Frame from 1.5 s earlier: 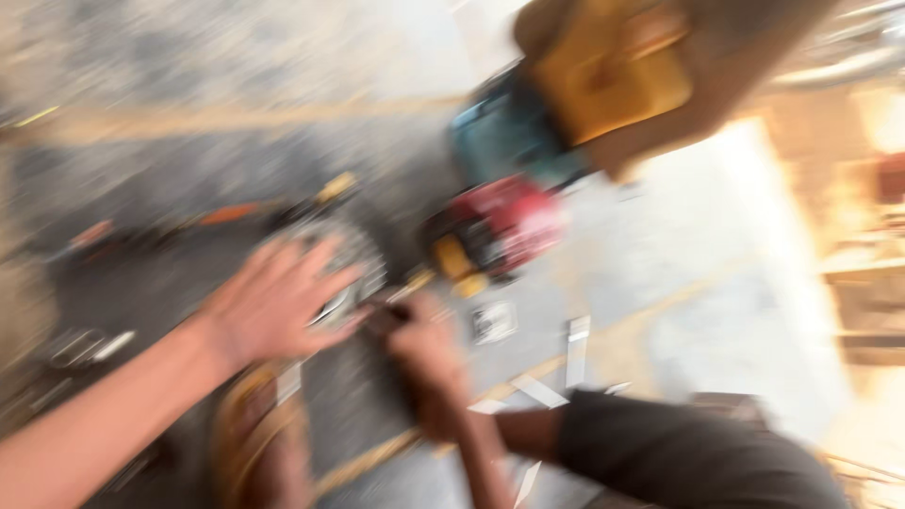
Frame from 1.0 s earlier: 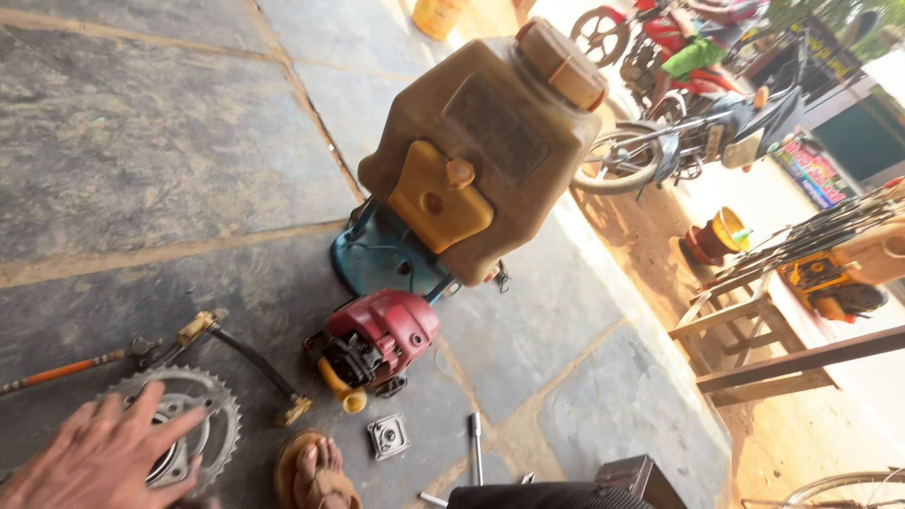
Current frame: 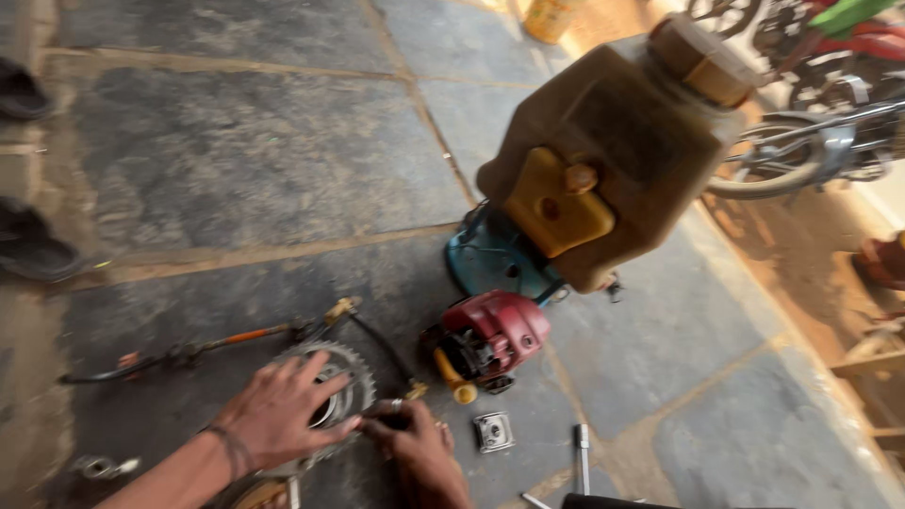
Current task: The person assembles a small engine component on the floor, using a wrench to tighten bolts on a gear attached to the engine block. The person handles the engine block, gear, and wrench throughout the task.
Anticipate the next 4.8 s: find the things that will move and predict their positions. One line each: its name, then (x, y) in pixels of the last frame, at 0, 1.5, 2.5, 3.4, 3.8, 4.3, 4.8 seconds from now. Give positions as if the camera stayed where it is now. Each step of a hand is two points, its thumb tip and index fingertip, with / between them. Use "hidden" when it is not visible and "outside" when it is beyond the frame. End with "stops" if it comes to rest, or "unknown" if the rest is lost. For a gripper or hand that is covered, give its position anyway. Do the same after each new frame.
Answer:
metal engine block with toothed gear: (322, 399) (329, 368) (328, 363) (330, 390) (310, 379) (309, 373) (308, 370)
small open-ended spanner: (376, 416) (360, 416) (339, 428) (397, 404) (621, 448) outside outside
left hand: (350, 425)/(340, 385) (345, 411)/(339, 343) (348, 388)/(337, 343) (346, 356)/(302, 323) (325, 343)/(277, 310) (305, 361)/(303, 308) (293, 378)/(288, 305)
right hand: (366, 428)/(374, 425) (359, 409)/(357, 424) (336, 423)/(340, 421) (428, 413)/(412, 386) (671, 478)/(633, 433) outside outside

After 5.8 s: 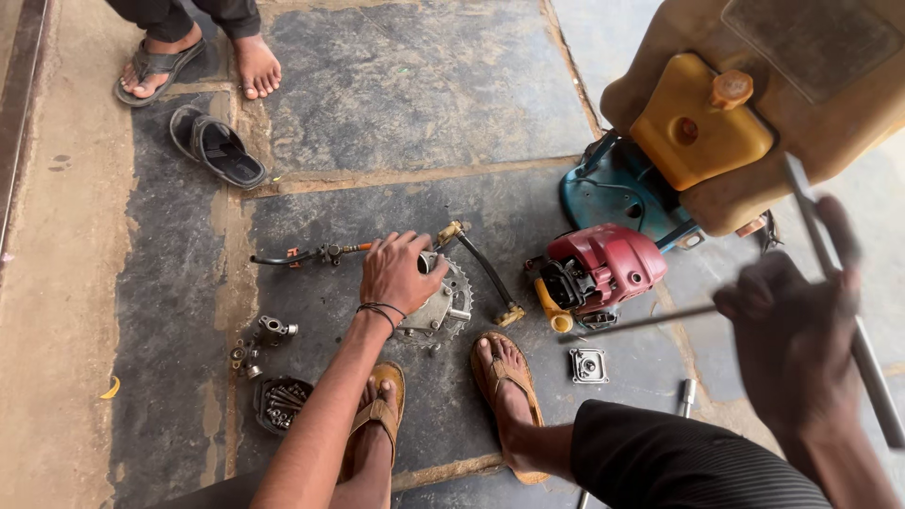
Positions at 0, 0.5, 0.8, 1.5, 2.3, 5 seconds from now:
metal engine block with toothed gear: (431, 297) (430, 300) (430, 299) (432, 298) (444, 313) hidden
steel T-handle socket wrench: (749, 305) (508, 218) (487, 203) (469, 201) (467, 211) (479, 234)
left hand: (442, 258)/(427, 247) (440, 257)/(428, 250) (439, 257)/(427, 254) (440, 258)/(427, 254) (453, 266)/(437, 261) (468, 236)/(454, 233)
right hand: (843, 285)/(811, 227) (561, 167)/(528, 121) (529, 152)/(493, 113) (470, 171)/(460, 148) (471, 153)/(465, 193) (555, 265)/(542, 250)

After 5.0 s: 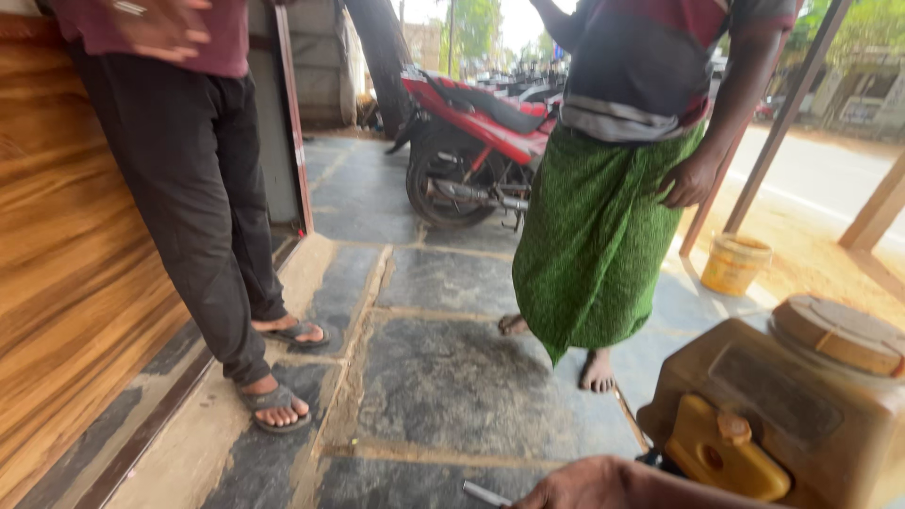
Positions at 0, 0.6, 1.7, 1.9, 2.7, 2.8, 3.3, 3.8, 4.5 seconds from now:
steel T-handle socket wrench: (502, 500) (542, 498) (542, 492) (540, 495) (509, 464) (507, 464) (495, 487) (488, 496) (503, 493)
left hand: (489, 503)/(475, 500) (496, 504)/outside (494, 503)/outside (495, 503)/outside (487, 497)/(473, 503) (483, 492)/(471, 500) stops
right hand: outside (572, 496)/(579, 477) (553, 489)/(574, 474) (548, 486)/(567, 474) (498, 435)/(482, 422) (495, 443)/(479, 432) (502, 456)/(492, 467) (512, 460)/(506, 493) (527, 469)/(532, 504)

